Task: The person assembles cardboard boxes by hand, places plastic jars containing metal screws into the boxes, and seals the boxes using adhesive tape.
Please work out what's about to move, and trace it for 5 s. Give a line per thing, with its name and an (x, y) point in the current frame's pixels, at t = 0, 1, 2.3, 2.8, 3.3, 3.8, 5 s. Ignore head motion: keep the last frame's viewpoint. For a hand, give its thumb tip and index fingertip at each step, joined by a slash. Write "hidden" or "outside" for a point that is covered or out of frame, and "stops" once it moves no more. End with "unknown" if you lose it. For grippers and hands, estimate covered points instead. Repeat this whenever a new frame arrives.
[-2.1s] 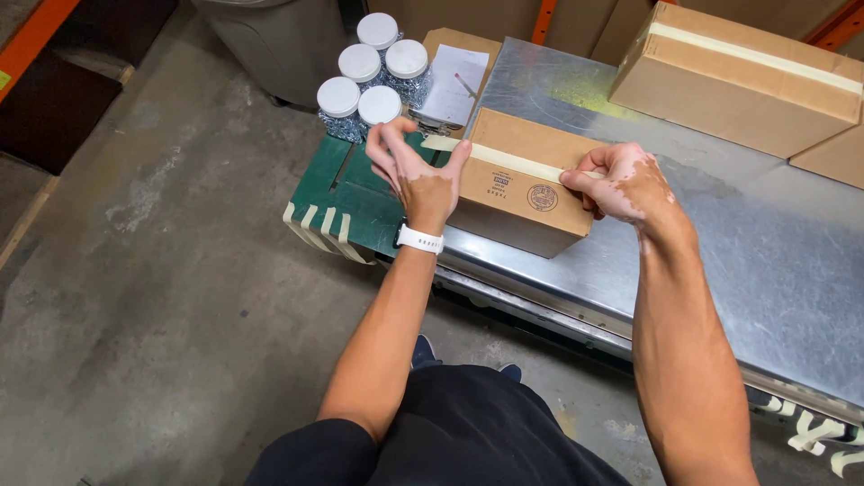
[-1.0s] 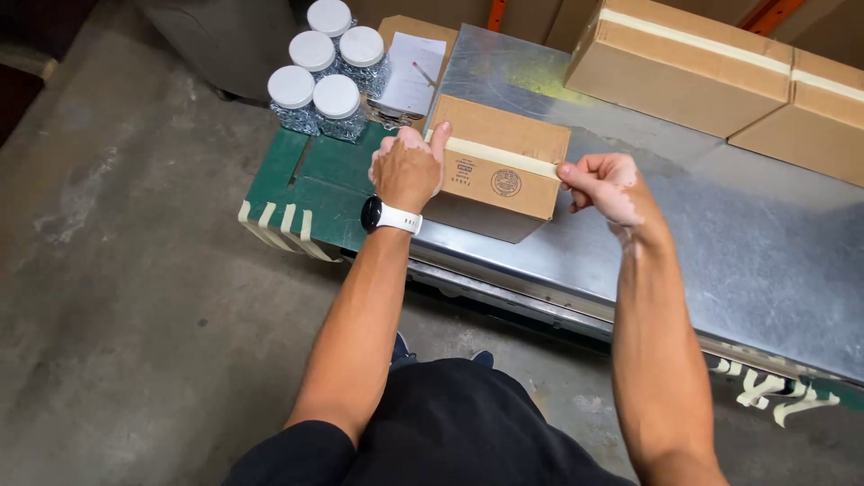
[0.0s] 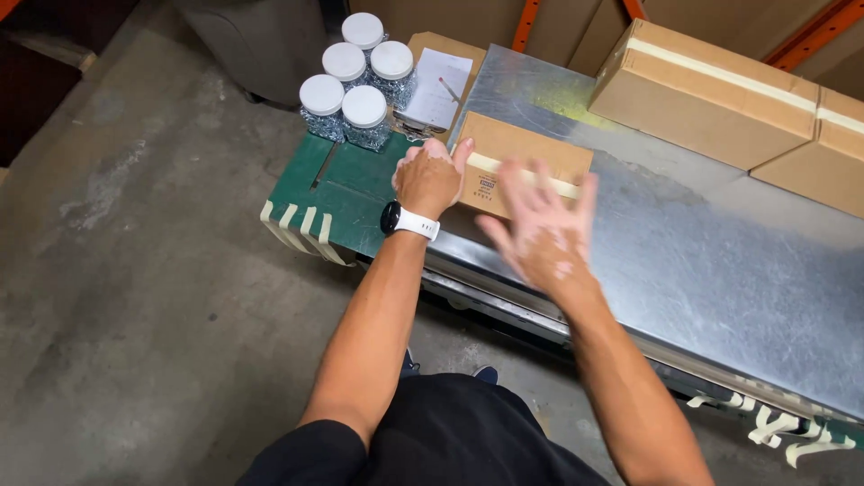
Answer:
small cardboard box with round stamp: (520, 169) (613, 212) outside stops
small brown cardboard box: hidden hidden outside outside outside (676, 190) (555, 194)
strip of masking tape: (524, 175) (612, 206) outside stops
left hand: (462, 140)/(438, 163) (607, 212)/(567, 173) outside outside outside (617, 265)/(617, 154) (509, 178)/(505, 146)
right hand: (480, 220)/(494, 174) (683, 256)/(682, 229) outside outside outside (756, 215)/(746, 185) (506, 211)/(528, 161)

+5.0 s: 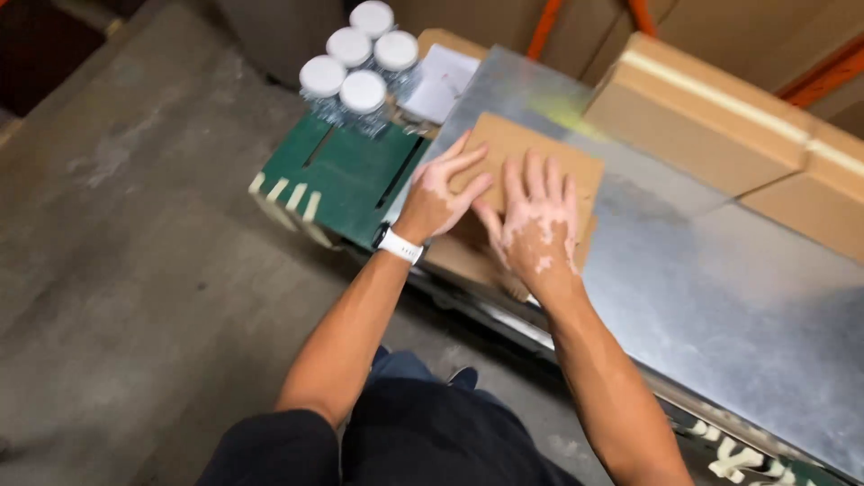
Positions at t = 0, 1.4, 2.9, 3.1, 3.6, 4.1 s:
small brown cardboard box: (524, 203) (504, 198) (494, 199) (496, 196) (501, 193) (505, 199)
strip of masking tape: (311, 217) (461, 156) (490, 156) (494, 156) (505, 159) (522, 174)
left hand: (482, 182)/(481, 149) (460, 145)/(469, 132) (451, 132)/(450, 144) (456, 133)/(433, 145) (484, 138)/(454, 143) (478, 136)/(450, 144)
right hand: (473, 213)/(501, 166) (485, 159)/(504, 151) (532, 185)/(537, 198) (536, 185)/(537, 197) (540, 185)/(542, 197) (567, 197)/(567, 220)

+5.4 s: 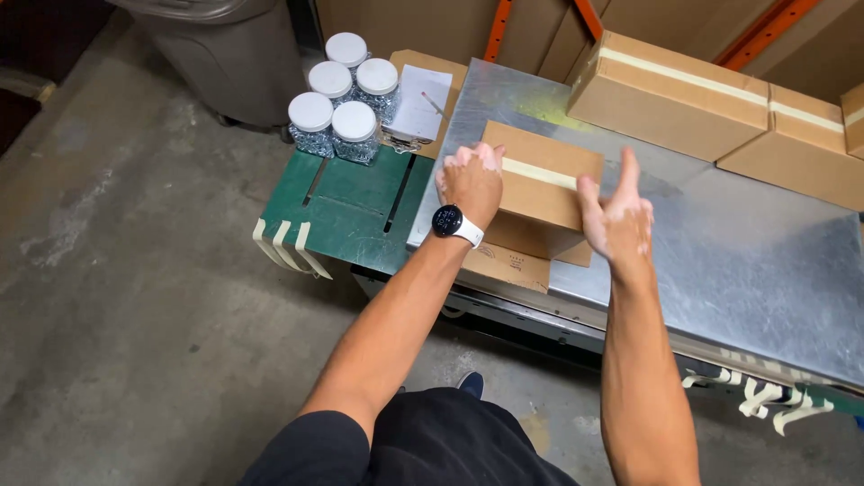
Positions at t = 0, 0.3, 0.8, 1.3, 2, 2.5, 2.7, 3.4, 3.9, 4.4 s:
small brown cardboard box: (533, 200) (531, 196) (511, 176) (520, 183) (512, 193) (510, 205) (507, 202) (518, 213) (520, 192) (529, 200)
white-lidded plastic jar of screws: (355, 131) (355, 131) (355, 131) (355, 131) (355, 131) (362, 139) (361, 142) (560, 138) (509, 199) (523, 205)
left hand: (502, 149)/(485, 168) (500, 141)/(476, 158) (432, 156)/(423, 159) (518, 194)/(460, 120) (434, 160)/(456, 147) (369, 136)/(380, 119) (371, 134)/(379, 122) (518, 176)/(515, 94) (474, 215)/(478, 185) (494, 268)/(487, 203)
right hand: (590, 175)/(630, 145) (576, 178)/(600, 143) (522, 252)/(532, 259) (535, 241)/(547, 139) (519, 253)/(539, 148) (527, 267)/(544, 158) (523, 265)/(540, 156) (526, 249)/(578, 147) (522, 256)/(572, 150) (522, 299)/(589, 214)

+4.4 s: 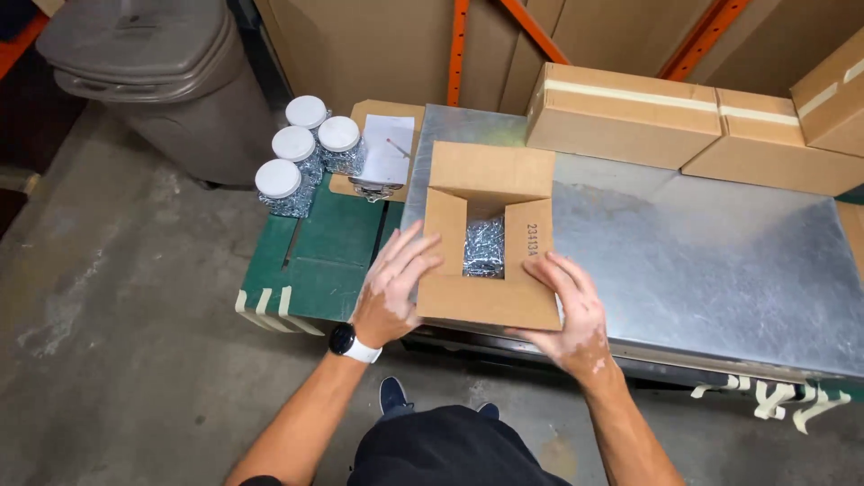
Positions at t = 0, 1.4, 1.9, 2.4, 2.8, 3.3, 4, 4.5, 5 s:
small brown cardboard box: (489, 243) (460, 236) (470, 235) (500, 240) (497, 239) (490, 237) stops
strip of masking tape: (285, 312) (281, 314) (305, 308) (459, 243) (462, 216) (463, 203) (461, 217) (465, 218) (485, 221)
left hand: (465, 317)/(448, 252) (282, 307)/(280, 305) (316, 294)/(314, 303) (456, 186)/(454, 179) (446, 183)/(447, 181) (419, 185)/(426, 185) (419, 209)/(420, 223) (422, 203)/(420, 215) (445, 209)/(416, 224)
right hand: (498, 343)/(550, 249) (433, 268)/(457, 218) (456, 248)/(463, 223) (490, 194)/(472, 221) (472, 234)/(475, 224) (522, 214)/(530, 230) (518, 224)/(526, 235) (516, 229)/(526, 236) (538, 223)/(555, 235)

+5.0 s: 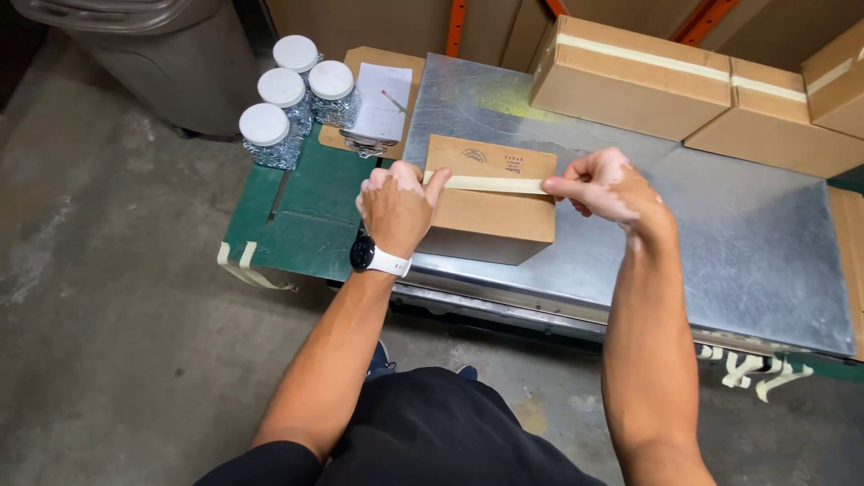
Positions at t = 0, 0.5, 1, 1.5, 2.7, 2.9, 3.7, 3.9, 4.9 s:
small brown cardboard box: (489, 198) (486, 198) (486, 200) (486, 204) (488, 198) (490, 199) (833, 28) (823, 40) (802, 52)
long cardboard box: (849, 263) (849, 263) (849, 263) (849, 263) (849, 263) (849, 263) (849, 263) (849, 263) (829, 267)
strip of masking tape: (491, 185) (494, 191) (496, 190) (491, 193) (491, 194) (491, 196) outside stops
left hand: (448, 171)/(416, 185) (441, 172)/(417, 189) (443, 169)/(415, 176) (408, 169)/(399, 181) (448, 203)/(411, 173) (460, 201)/(428, 181) (796, 14)/(743, 20) (848, 16)/(740, 25) outside
right hand: (544, 191)/(559, 204) (549, 195)/(546, 219) (572, 182)/(569, 184) (528, 220)/(529, 192) (555, 228)/(570, 198) (560, 242)/(577, 221) outside outside outside

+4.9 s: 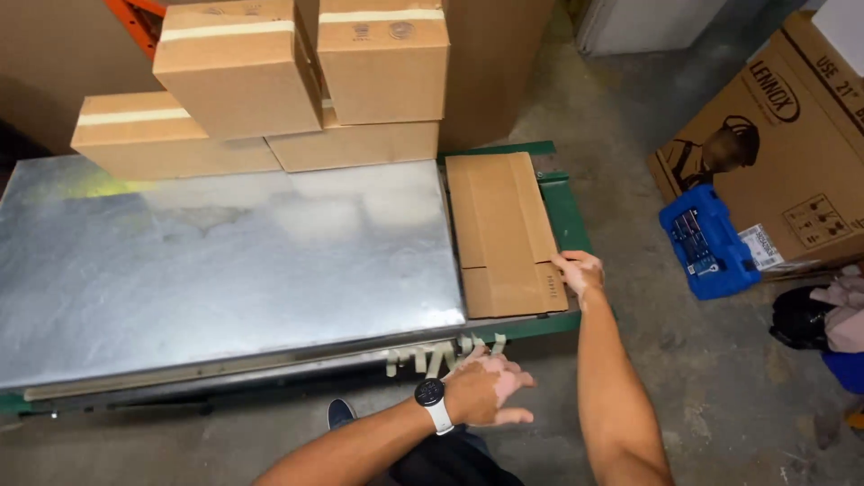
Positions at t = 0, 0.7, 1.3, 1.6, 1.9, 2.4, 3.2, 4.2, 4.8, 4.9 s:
long cardboard box: (504, 232) (520, 214) (449, 153) (370, 233) (313, 255) (138, 257) (86, 303) (42, 298) (20, 291) (37, 293)
left hand: (533, 417)/(531, 384) (565, 360)/(548, 281) (444, 262)/(404, 216) (287, 288)/(275, 266) (138, 309)/(174, 272) (35, 261)/(10, 227) outside outside outside outside
right hand: (554, 254)/(563, 257) (578, 219)/(576, 233) (445, 185)/(465, 214) (435, 150)/(457, 172) (388, 181)/(395, 179) (195, 241)/(198, 230) (121, 246)/(125, 238) outside outside outside

